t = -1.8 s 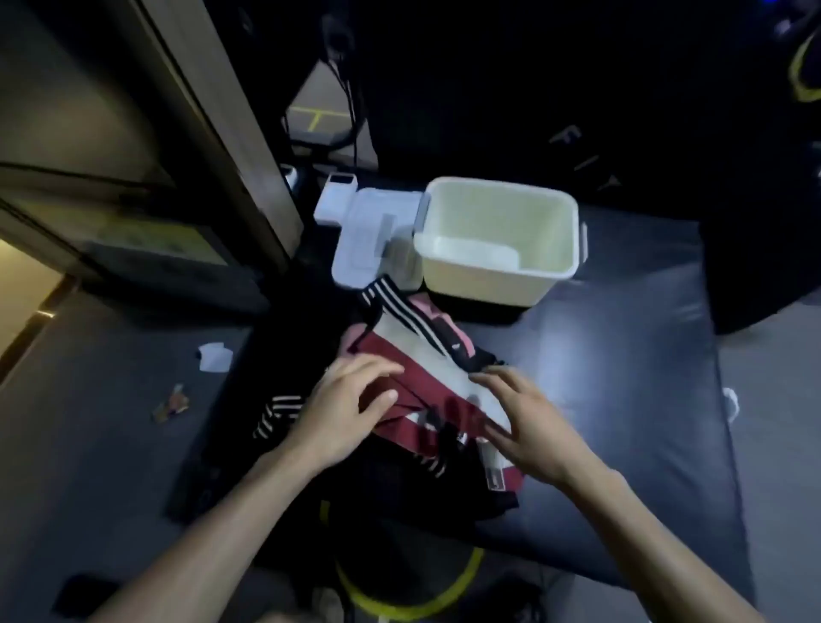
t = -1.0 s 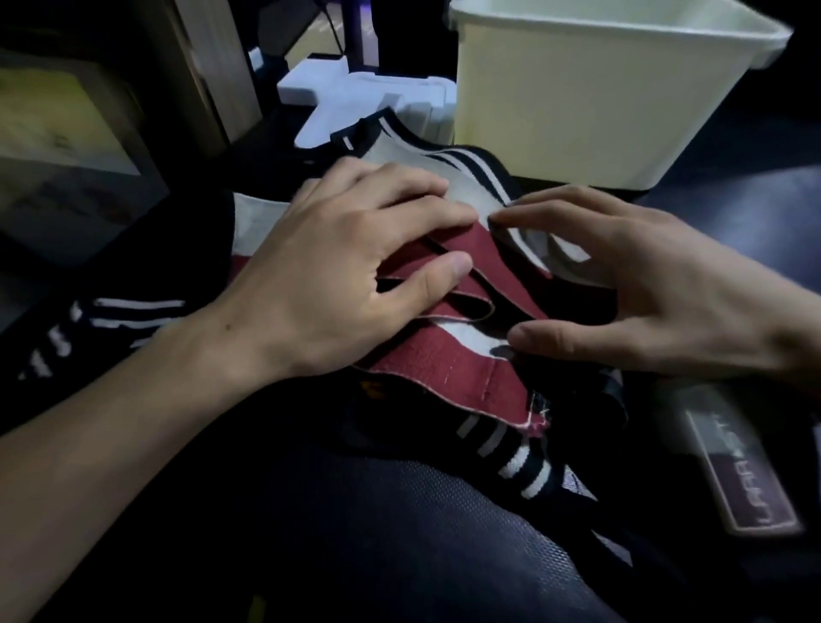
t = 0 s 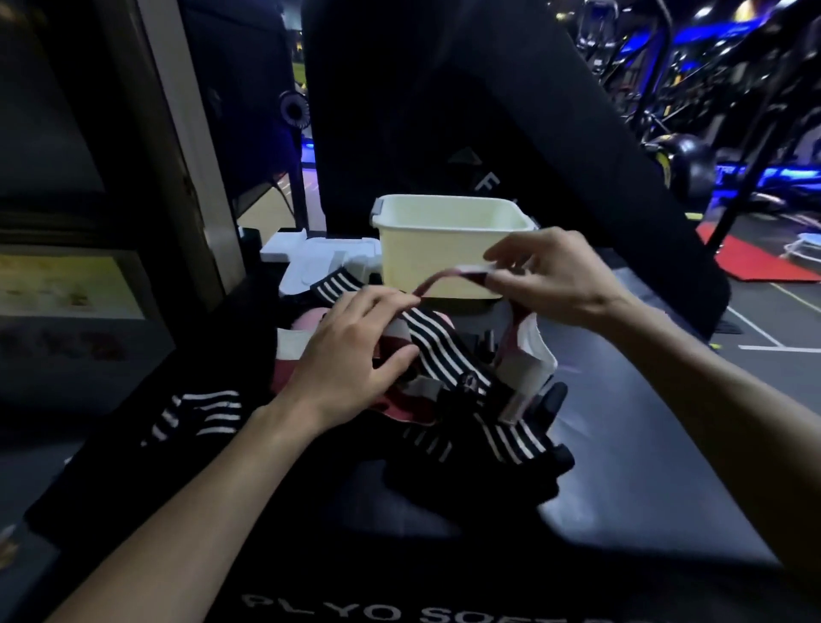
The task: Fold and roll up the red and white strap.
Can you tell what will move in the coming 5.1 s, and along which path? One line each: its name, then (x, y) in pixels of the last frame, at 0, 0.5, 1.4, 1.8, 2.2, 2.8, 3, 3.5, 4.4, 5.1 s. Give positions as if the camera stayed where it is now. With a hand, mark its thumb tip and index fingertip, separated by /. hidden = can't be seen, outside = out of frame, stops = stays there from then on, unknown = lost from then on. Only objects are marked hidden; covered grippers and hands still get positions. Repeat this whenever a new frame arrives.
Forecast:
red and white strap: (513, 308) (555, 315) (801, 478) (757, 311) (645, 384) (634, 391) (633, 385) (685, 418) stops
red and white strap: (301, 360) (301, 360) (301, 360) (301, 360) (301, 360) (301, 360) (301, 360) (359, 358) (463, 303) (653, 314)
left hand: (414, 347)/(416, 301) (523, 372)/(501, 349) (731, 473)/(743, 492) (691, 345)/(718, 348) (616, 408)/(617, 407) (620, 411)/(629, 399) (538, 386)/(551, 383) (310, 397)/(313, 339) (334, 215)/(339, 219) (581, 239)/(622, 222)
right hand: (487, 275)/(486, 262) (548, 239)/(544, 252) outside (767, 172)/(756, 176) (637, 328)/(635, 346) (612, 416)/(600, 373) (605, 406)/(596, 370) (409, 430)/(409, 372) (617, 335)/(615, 341) (769, 373)/(785, 375)

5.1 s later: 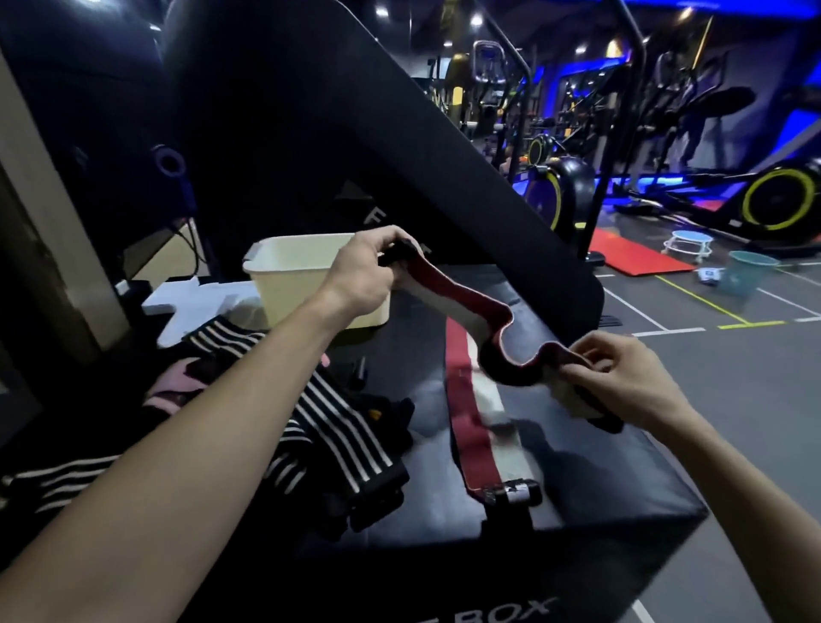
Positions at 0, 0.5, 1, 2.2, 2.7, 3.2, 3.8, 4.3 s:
red and white strap: (488, 328) (500, 347) (504, 315) (478, 386) (478, 383) (480, 398) (487, 403) (492, 399)
left hand: (399, 273)/(420, 259) (472, 266)/(476, 247) (504, 375)/(504, 367) (470, 398)/(473, 393) (466, 404)/(461, 373) (476, 492)/(493, 466) (514, 499)/(516, 493) (520, 488)/(533, 493)
right hand: (559, 368)/(569, 369) (506, 310)/(496, 325) (501, 251)/(492, 233) (475, 337)/(468, 333) (499, 405)/(511, 391) (524, 528)/(518, 503) (537, 534)/(543, 513) (544, 501)/(559, 474)

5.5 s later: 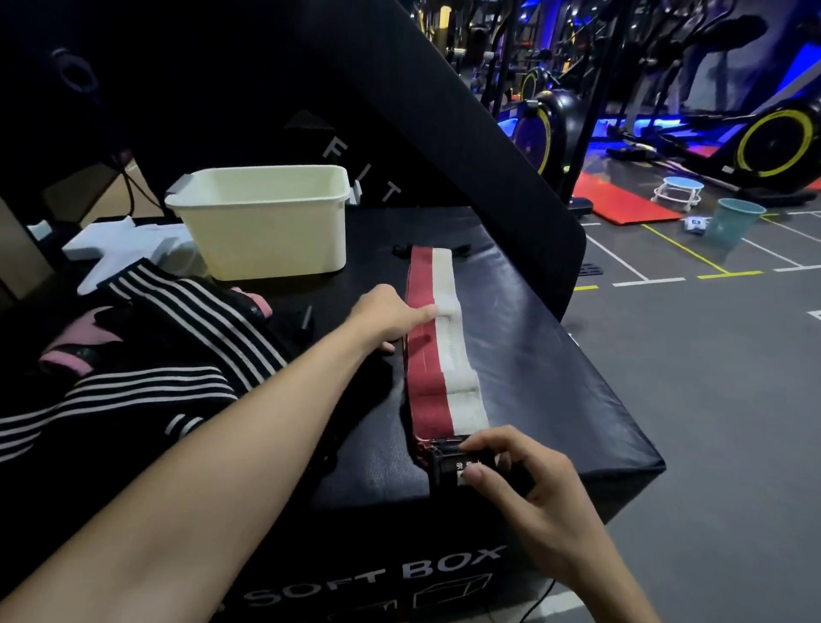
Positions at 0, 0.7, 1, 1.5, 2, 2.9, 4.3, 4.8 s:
red and white strap: (439, 353) (445, 316) (440, 330) (426, 344) (419, 360) (416, 355) (419, 359) (427, 371)
left hand: (440, 306)/(412, 325) (438, 247)/(422, 247) (426, 281)/(421, 279) (425, 420)/(428, 418) (417, 474)/(417, 469) (428, 479)/(418, 467) (430, 482)/(416, 465) (442, 468)/(437, 464)
right hand: (464, 468)/(465, 455) (454, 404)/(456, 391) (452, 414)/(448, 405) (447, 442)/(442, 432) (437, 479)/(441, 479) (432, 471)/(448, 477) (432, 455)/(454, 457) (449, 490)/(464, 468)

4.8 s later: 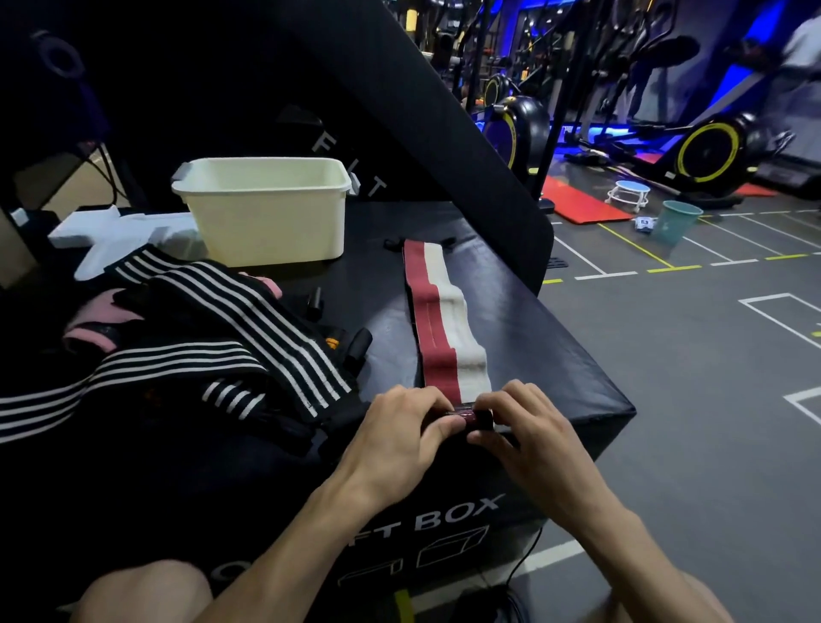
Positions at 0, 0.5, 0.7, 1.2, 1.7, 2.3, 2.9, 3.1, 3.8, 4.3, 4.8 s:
red and white strap: (445, 334) (444, 327) (446, 326) (441, 320) (440, 318) (454, 350) (456, 352) (455, 352) (454, 350) stops
left hand: (464, 412)/(457, 412) (459, 394)/(459, 391) (462, 404)/(462, 383) (461, 385)/(457, 375) (456, 353)/(446, 366) (441, 334)/(434, 340) (441, 288)/(431, 293) (440, 305)/(422, 300) (433, 295)/(410, 292) (455, 305)/(450, 290) (435, 288)/(435, 282)
right hand: (469, 432)/(479, 414) (460, 399)/(469, 400) (460, 392)/(471, 398) (466, 375)/(464, 369) (459, 407)/(463, 369) (471, 439)/(474, 400) (464, 445)/(469, 400) (465, 454)/(468, 398) (463, 441)/(462, 387) (464, 436)/(460, 390) (471, 430)/(464, 387)

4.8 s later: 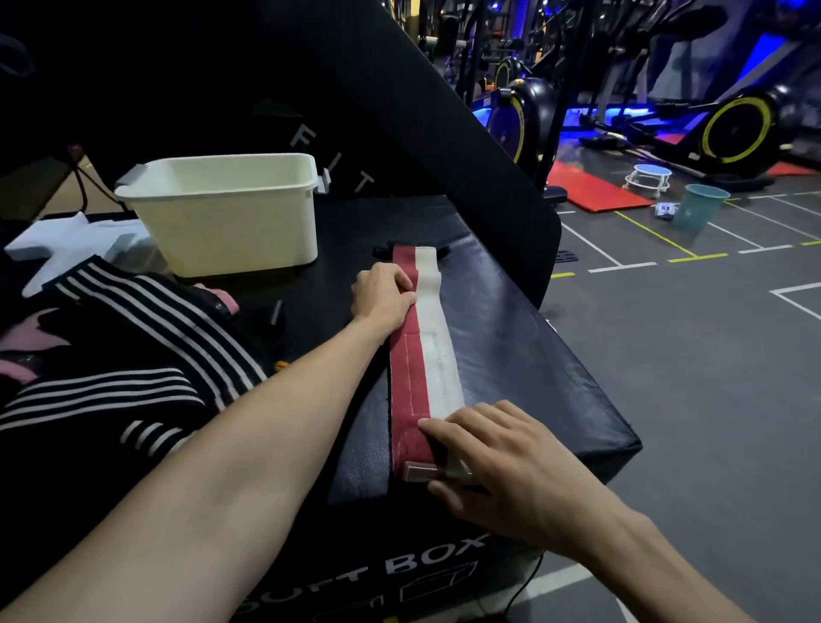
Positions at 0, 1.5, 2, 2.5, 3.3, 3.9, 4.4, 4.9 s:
red and white strap: (425, 366) (418, 352) (427, 355) (423, 345) (419, 335) (419, 347) (417, 339) (408, 331)
left hand: (412, 296)/(411, 290) (444, 335)/(450, 338) (457, 335)/(455, 334) (441, 307)/(448, 310) (434, 296)/(438, 294) (439, 311)/(425, 301) (429, 299)/(400, 274) (412, 286)/(415, 280)
right hand: (431, 480)/(427, 424) (428, 414)/(420, 385) (433, 407)/(426, 393) (422, 366)/(425, 376) (411, 408)/(414, 360) (413, 414)/(415, 384) (406, 372)/(414, 388) (395, 342)/(396, 338)

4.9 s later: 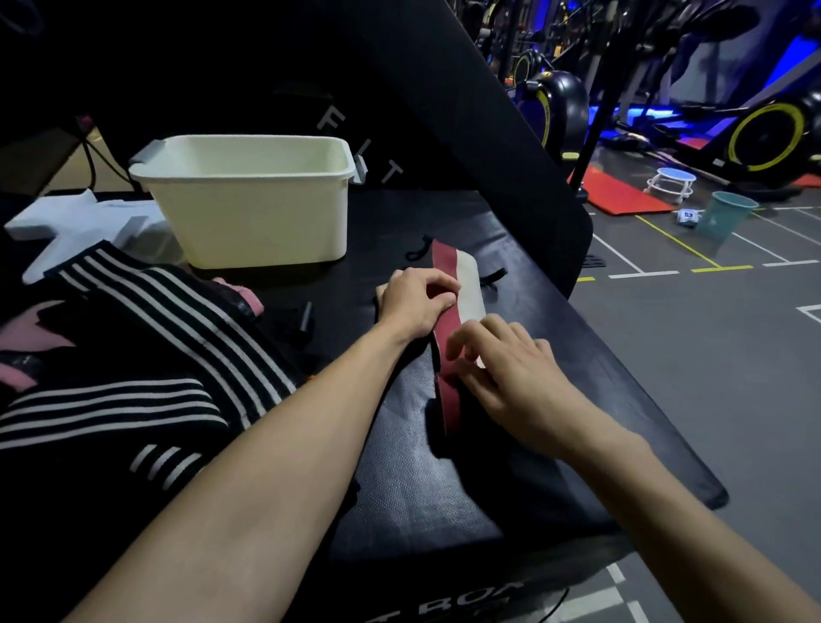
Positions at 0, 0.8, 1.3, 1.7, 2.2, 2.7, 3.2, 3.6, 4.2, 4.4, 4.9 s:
red and white strap: (455, 347) (465, 346) (463, 344) (465, 349) (468, 340) (466, 328) (472, 339) (473, 333) (472, 322) (466, 321) (465, 314)
left hand: (455, 293)/(459, 287) (463, 300)/(463, 293) (471, 304)/(471, 292) (459, 298)/(456, 290) (463, 304)/(459, 297) (462, 303)/(454, 298) (475, 315)/(464, 307) (472, 312)/(464, 305) (464, 312)/(461, 305) (463, 309)/(462, 303) (419, 331)/(462, 321)
right hand: (451, 364)/(449, 358) (458, 439)/(450, 355) (457, 357)/(464, 369) (464, 339)/(470, 353) (456, 311)/(475, 308) (456, 379)/(466, 315) (471, 388)/(452, 323) (468, 346)/(464, 328) (467, 295)/(472, 289) (459, 316)/(473, 292) (458, 346)/(471, 270)

